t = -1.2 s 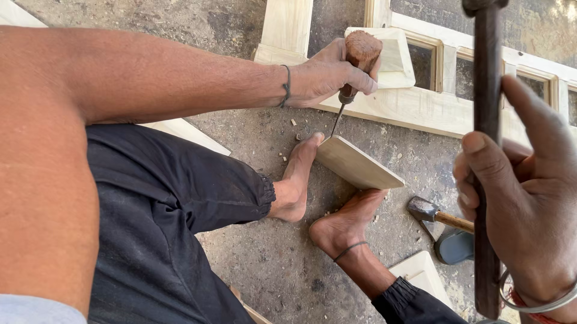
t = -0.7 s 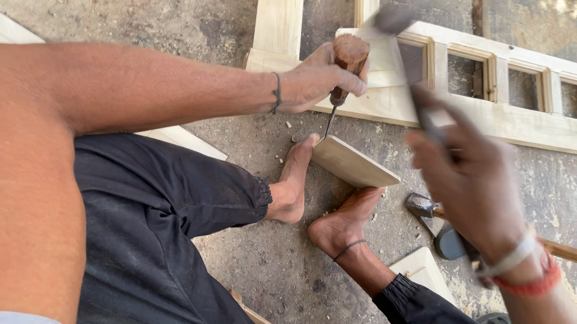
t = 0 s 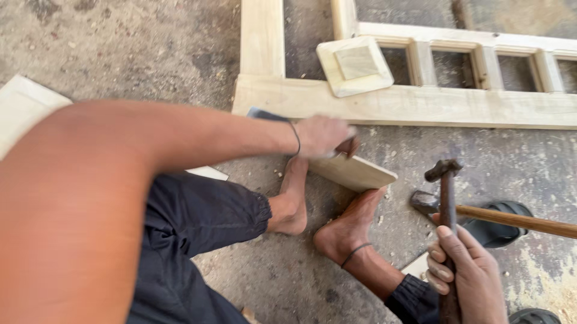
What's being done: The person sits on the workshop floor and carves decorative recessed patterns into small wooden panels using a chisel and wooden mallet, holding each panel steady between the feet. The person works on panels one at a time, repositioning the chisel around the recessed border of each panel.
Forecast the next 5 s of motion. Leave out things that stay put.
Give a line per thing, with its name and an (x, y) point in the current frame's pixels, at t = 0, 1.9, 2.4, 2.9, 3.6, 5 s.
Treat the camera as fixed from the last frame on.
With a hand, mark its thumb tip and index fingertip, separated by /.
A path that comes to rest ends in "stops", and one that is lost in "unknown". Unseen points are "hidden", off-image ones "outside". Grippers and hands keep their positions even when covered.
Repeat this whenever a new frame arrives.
wooden-handled chisel: (302, 131) (87, 105) (92, 95) (227, 13) (341, 124) (318, 153)
square wooden panel with gray center: (350, 171) (353, 71) stops
square wooden panel with gray center: hidden (100, 165) (89, 150) (284, 64) (350, 157) (345, 172)
left hand: (334, 148)/(346, 142) (131, 134)/(137, 113) (128, 121)/(131, 111) (283, 19)/(280, 5) (334, 137)/(341, 128) (309, 162)/(318, 156)

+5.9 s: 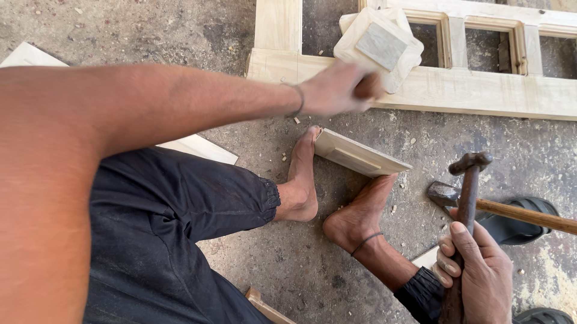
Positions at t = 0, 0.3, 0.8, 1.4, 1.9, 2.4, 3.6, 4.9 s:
wooden-handled chisel: (353, 91) (393, 102) (405, 115) (406, 117) (392, 108) (384, 102) (383, 104) (387, 96)
small dark-handled hammer: (463, 234) (472, 230) (470, 230) (515, 259) (513, 251) (456, 185) (529, 171) (532, 225)
left hand: (365, 107)/(370, 99) (428, 113)/(435, 92) (432, 144)/(436, 115) (434, 139)/(434, 117) (425, 126)/(421, 109) (414, 117)/(409, 100) (418, 120)/(416, 102) (422, 108)/(424, 91)
right hand: (461, 225)/(450, 212) (467, 224)/(462, 210) (482, 223)/(469, 210) (528, 218)/(515, 179) (530, 218)/(511, 179) (479, 185)/(467, 197) (520, 176)/(508, 155) (521, 175)/(506, 167)

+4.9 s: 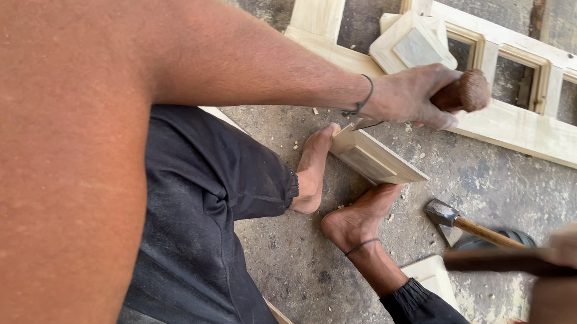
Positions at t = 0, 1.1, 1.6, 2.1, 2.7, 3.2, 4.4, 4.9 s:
wooden-handled chisel: (419, 106) (406, 98) (401, 94) (397, 80) (399, 88) (389, 88) (513, 122) (448, 136)
small dark-handled hammer: (545, 262) (537, 192) (544, 245) (540, 179) (550, 190) (482, 159) (565, 280) outside
left hand: (452, 126)/(458, 109) (442, 119)/(436, 103) (438, 113)/(428, 96) (430, 87)/(427, 67) (440, 94)/(435, 76) (424, 90)/(417, 80) outside/(538, 118) (486, 129)/(472, 126)
right hand: (546, 212)/(531, 201) (550, 202)/(528, 223) (560, 190)/(536, 213) (530, 177)/(513, 165) (548, 172)/(548, 150) (480, 162)/(482, 147) (569, 284)/(558, 254) outside/(575, 261)

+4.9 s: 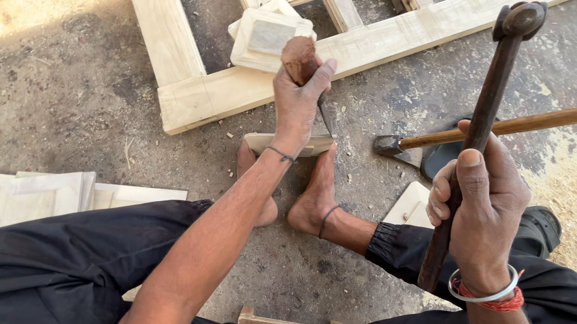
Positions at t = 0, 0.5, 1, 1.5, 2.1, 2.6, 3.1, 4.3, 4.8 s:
wooden-handled chisel: (313, 90) (318, 92) (320, 92) (325, 93) (326, 99) (335, 100) (339, 104) (340, 89) (346, 89)
small dark-handled hammer: (473, 148) (461, 149) (450, 122) (459, 123) (448, 97) (442, 89) (431, 121) (517, 70) (446, 115)
left hand: (333, 65)/(324, 70) (341, 72)/(334, 73) (346, 69)/(338, 69) (349, 70)/(342, 71) (349, 77)/(342, 73) (359, 81)/(349, 78) (369, 90)/(358, 73) (371, 81)/(363, 63) (380, 74)/(369, 58)
right hand: (471, 152)/(460, 125) (460, 152)/(452, 126) (432, 133)/(456, 81) (448, 147)/(471, 95) (434, 125)/(446, 65) (429, 106)/(432, 47) (421, 147)/(428, 98) (436, 126)/(436, 85) (463, 120)/(466, 99)

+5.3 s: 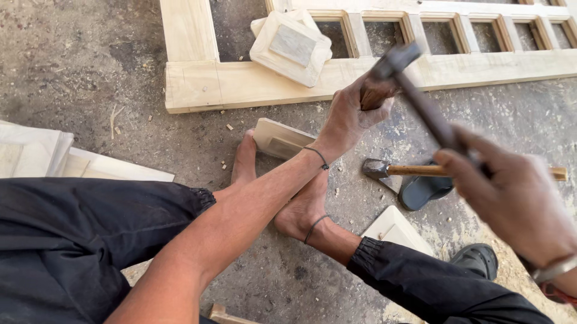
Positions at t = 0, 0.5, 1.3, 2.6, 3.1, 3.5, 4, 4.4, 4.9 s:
wooden-handled chisel: (365, 110) (382, 114) (387, 138) (269, 103) (298, 68) (275, 116) (311, 138) (285, 127) (279, 125)
small dark-handled hammer: (455, 148) (524, 172) (479, 200) (415, 217) (393, 214) (353, 214) (358, 192) (361, 192) (392, 191)
square wooden panel with gray center: (289, 144) (289, 144) (289, 144) (293, 137) (323, 135) (290, 182) (304, 168) (322, 159) (297, 151)
left hand: (398, 106)/(388, 89) (408, 121)/(406, 84) (412, 144)/(420, 108) (288, 120)/(290, 106) (313, 100)/(317, 89) (297, 144)/(296, 134) (308, 173)/(315, 154) (303, 156)/(313, 151) (298, 143)/(303, 139)
right hand: (476, 149)/(473, 139) (489, 170)/(477, 170) (470, 194)/(459, 185) (419, 204)/(401, 200) (376, 205)/(382, 192) (333, 206)/(344, 194) (346, 174)/(344, 168) (353, 169)/(346, 167) (386, 170)/(383, 164)

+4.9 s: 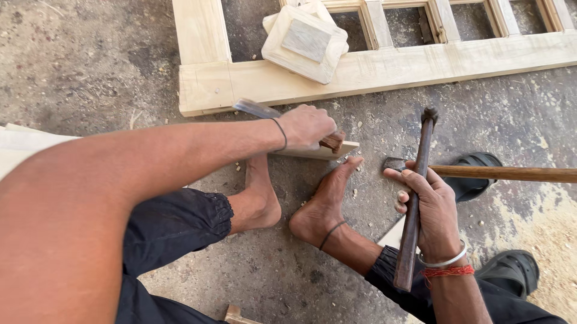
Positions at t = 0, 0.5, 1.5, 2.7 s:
wooden-handled chisel: (293, 125) (297, 124) (234, 127) (188, 187)
small dark-handled hammer: (416, 193) (401, 194) (354, 208) (354, 208)
left hand: (314, 142)/(320, 137) (311, 149)/(319, 140) (251, 145)/(244, 118) (255, 144)/(261, 146)
right hand: (409, 171)/(406, 164) (388, 179)/(388, 171) (350, 164)/(328, 150) (346, 167)/(330, 159)

